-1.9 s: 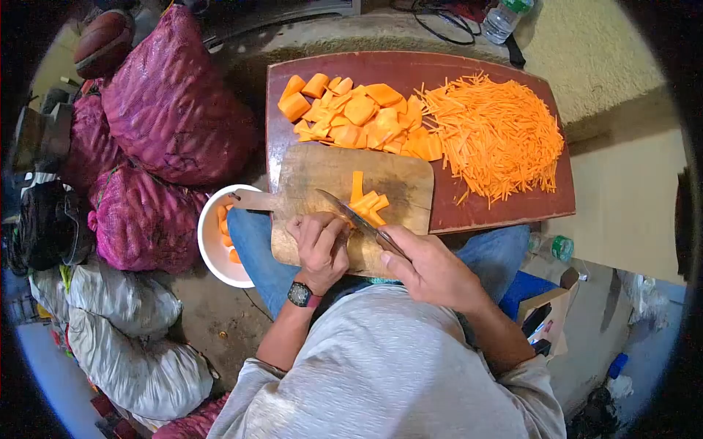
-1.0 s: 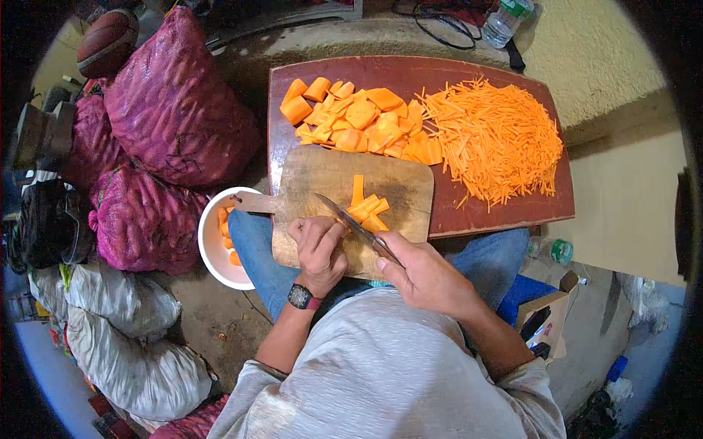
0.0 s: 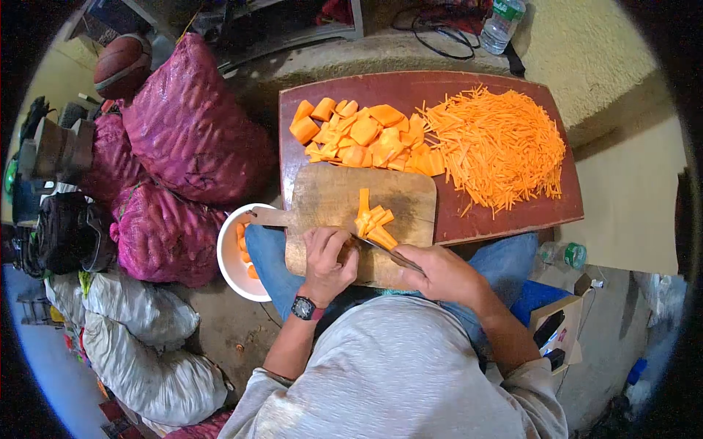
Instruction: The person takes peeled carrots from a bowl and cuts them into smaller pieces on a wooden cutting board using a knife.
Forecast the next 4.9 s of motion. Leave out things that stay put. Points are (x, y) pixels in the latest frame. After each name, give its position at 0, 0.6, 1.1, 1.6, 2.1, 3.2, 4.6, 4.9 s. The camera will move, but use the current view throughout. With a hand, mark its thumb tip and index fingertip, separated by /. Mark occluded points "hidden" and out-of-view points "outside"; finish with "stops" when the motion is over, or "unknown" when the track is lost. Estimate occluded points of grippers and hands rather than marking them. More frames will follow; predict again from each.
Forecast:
cleaver with striped blade and wooden handle: (383, 250) (403, 195) (384, 247) (385, 252) (370, 240) (364, 237) (369, 247) (372, 233)
bunch of narrow carrot slices: (375, 223) (389, 152) stops
right hand: (402, 272)/(396, 253) (415, 217)/(415, 206) (398, 273)/(397, 262) (403, 279)/(401, 261) (389, 267)/(387, 253) (377, 259)/(377, 245) (386, 274)/(387, 261) (396, 267)/(395, 254)

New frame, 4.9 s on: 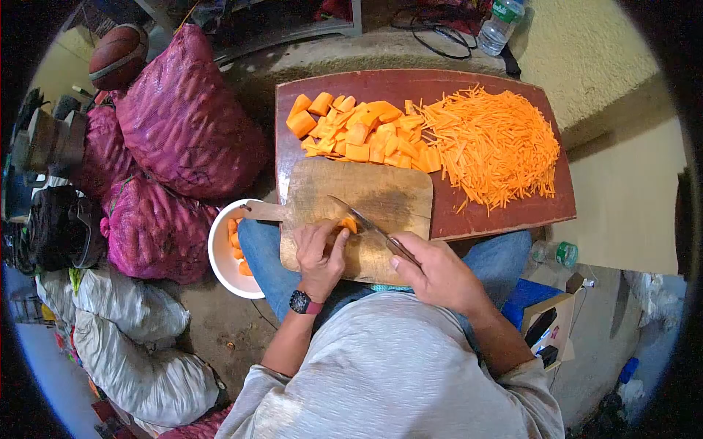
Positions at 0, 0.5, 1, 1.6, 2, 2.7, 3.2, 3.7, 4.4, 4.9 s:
cleaver with striped blade and wooden handle: (371, 227) (382, 235) (382, 241) (421, 179) (426, 181) (407, 207) (401, 218) (400, 217) (402, 231) (376, 235)
small carrot piece: (346, 225) (349, 225) (350, 226) (395, 145) hidden hidden hidden hidden hidden hidden
short carrot chunk: (321, 103) (321, 103) (321, 103) (321, 103) (321, 103) (321, 103) (321, 103) (329, 102) (331, 223) (330, 222)
left hand: (344, 233)/(336, 224) (351, 237)/(342, 217) (354, 237)/(347, 217) (394, 160)/(399, 131) (386, 147)/(381, 119) (324, 132)/(310, 107) (318, 121)/(307, 97) (324, 111)/(330, 91) (337, 230)/(326, 210) (337, 232)/(327, 211)
right hand: (395, 261)/(394, 248) (397, 264)/(399, 256) (393, 265)/(394, 260) (424, 185)/(421, 194) (431, 188)/(427, 198) (424, 212)/(418, 219) (414, 223)/(411, 231) (411, 223)/(408, 229) (417, 242)/(413, 248) (395, 264)/(391, 241)

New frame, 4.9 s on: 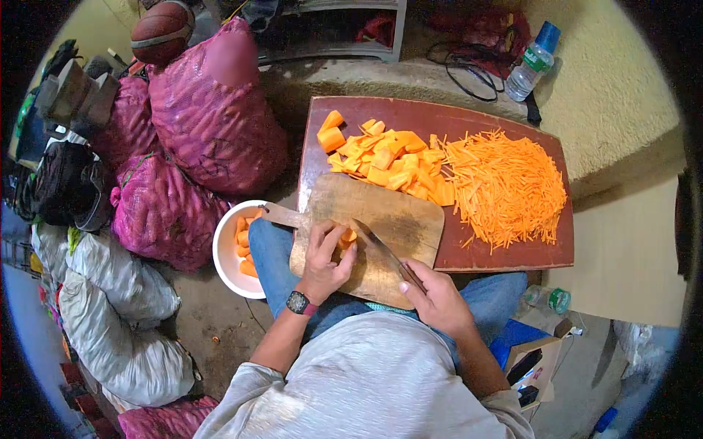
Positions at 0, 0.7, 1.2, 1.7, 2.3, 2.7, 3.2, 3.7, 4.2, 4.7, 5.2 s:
cleaver with striped blade and wooden handle: (389, 256) (382, 256) (371, 241) (373, 241) (367, 241) (363, 233) (368, 241) (362, 238) stops
right hand: (402, 285)/(401, 264) (396, 286)/(396, 264) (382, 266)/(382, 254) (393, 271)/(394, 263) (377, 266)/(381, 256) (377, 259)/(378, 244) (382, 271)/(386, 254) (376, 268)/(378, 250) (383, 275)/(386, 258) (370, 261)/(374, 247) (378, 274)/(383, 260)

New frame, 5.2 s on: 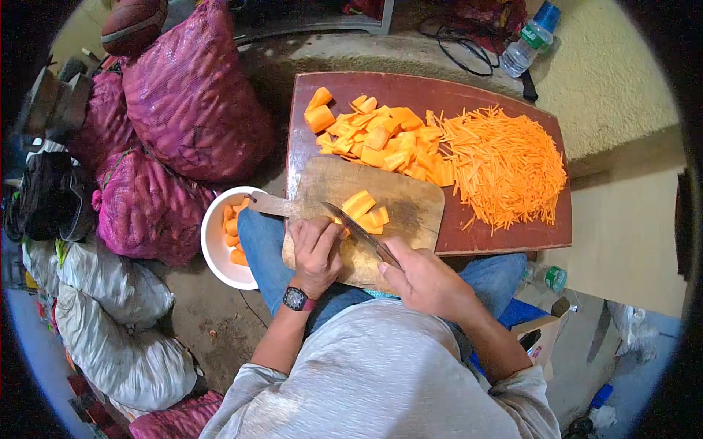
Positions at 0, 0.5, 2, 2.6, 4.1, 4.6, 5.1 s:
cleaver with striped blade and wooden handle: (361, 234) (358, 231) (355, 236) (352, 229) (402, 265) (408, 167) (411, 218)
bunch of flat carrot slices: (366, 212) (366, 212) (366, 212) (366, 212) (366, 212) (383, 147) (381, 152)
left hand: (336, 239)/(339, 226) (331, 243)/(335, 228) (328, 243)/(332, 228) (328, 243)/(332, 229) (341, 220)/(345, 207) (353, 153)/(353, 146) (330, 170)/(326, 155)
right hand: (381, 267)/(385, 251) (372, 261)/(375, 245) (371, 267)/(370, 252) (373, 263)/(368, 242) (425, 294)/(421, 276) (430, 181)/(423, 169) (436, 239)/(436, 220)

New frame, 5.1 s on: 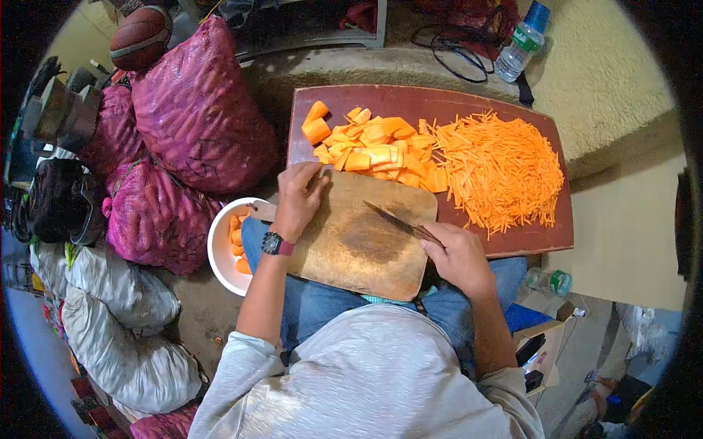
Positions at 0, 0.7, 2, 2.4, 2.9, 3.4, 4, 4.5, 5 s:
cleaver with striped blade and wooden handle: (404, 224) (445, 251) (404, 234) stops
wooden cutting board: (360, 233) (375, 242) (368, 238) (375, 238) (380, 239) (374, 238) (369, 234) (373, 239) (373, 239)
thick peeled carrot piece: hidden hidden (250, 215) (250, 215) (250, 215) (249, 220) (229, 221) (259, 213) (332, 226)
left hand: (325, 179)/(321, 165) (334, 224)/(320, 201) (246, 254)/(237, 249) (255, 229)/(246, 215) (260, 225)/(248, 210) (256, 227)/(241, 215) (219, 225)/(226, 224) (253, 228)/(245, 211) (333, 248)/(316, 225)
right hand: (426, 242)/(426, 224) (457, 262)/(457, 268) (374, 292)/(383, 295) (372, 288)/(387, 295) (377, 289)/(392, 295) (371, 287)/(385, 294) (369, 287)/(385, 292) (405, 267)/(405, 241) (410, 274)/(412, 249)

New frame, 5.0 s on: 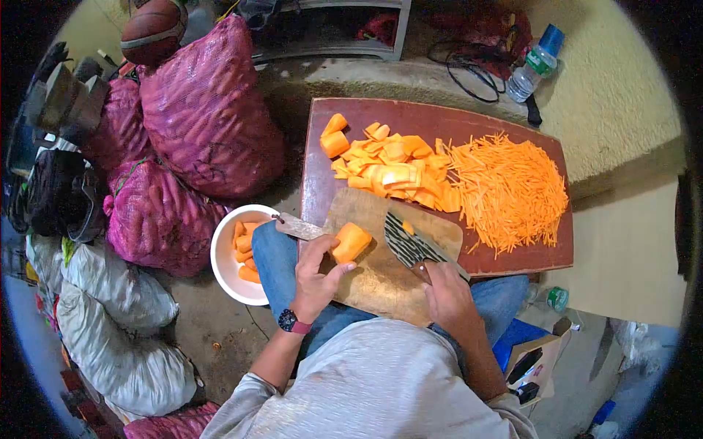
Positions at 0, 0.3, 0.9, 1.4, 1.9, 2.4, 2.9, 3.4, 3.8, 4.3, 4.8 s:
cleaver with striped blade and wooden handle: (417, 251) (419, 249) (416, 251) (416, 251) (416, 251) (416, 251) (416, 251) (416, 251) (418, 250) (423, 252) (441, 274)
thick peeled carrot piece: (350, 243) (367, 247) stops
slender peeled carrot: hidden hidden hidden hidden hidden hidden hidden (267, 264) (244, 270) (353, 257) (408, 258)
tiny carrot slice: (408, 227) (408, 227) (408, 227) (413, 217) (424, 199) hidden hidden hidden hidden hidden hidden
left hand: (351, 264)/(335, 241) (372, 266)/(356, 239) (362, 266)/(343, 238) (369, 271)/(352, 239) (367, 270)/(350, 239) (251, 240)/(237, 232) (264, 273)/(258, 272) (274, 261)/(269, 259) (261, 263)/(262, 266) (345, 281)/(335, 256) (386, 283)/(391, 263)
right hand: (424, 291)/(427, 267) (427, 288)/(430, 268) (431, 218)/(434, 214) (419, 244)/(421, 237) (421, 213)/(421, 198) (433, 293)/(435, 276) (431, 290)/(431, 264) (432, 290)/(429, 269) (428, 288)/(426, 267) (432, 288)/(436, 272) (450, 310)/(453, 285)

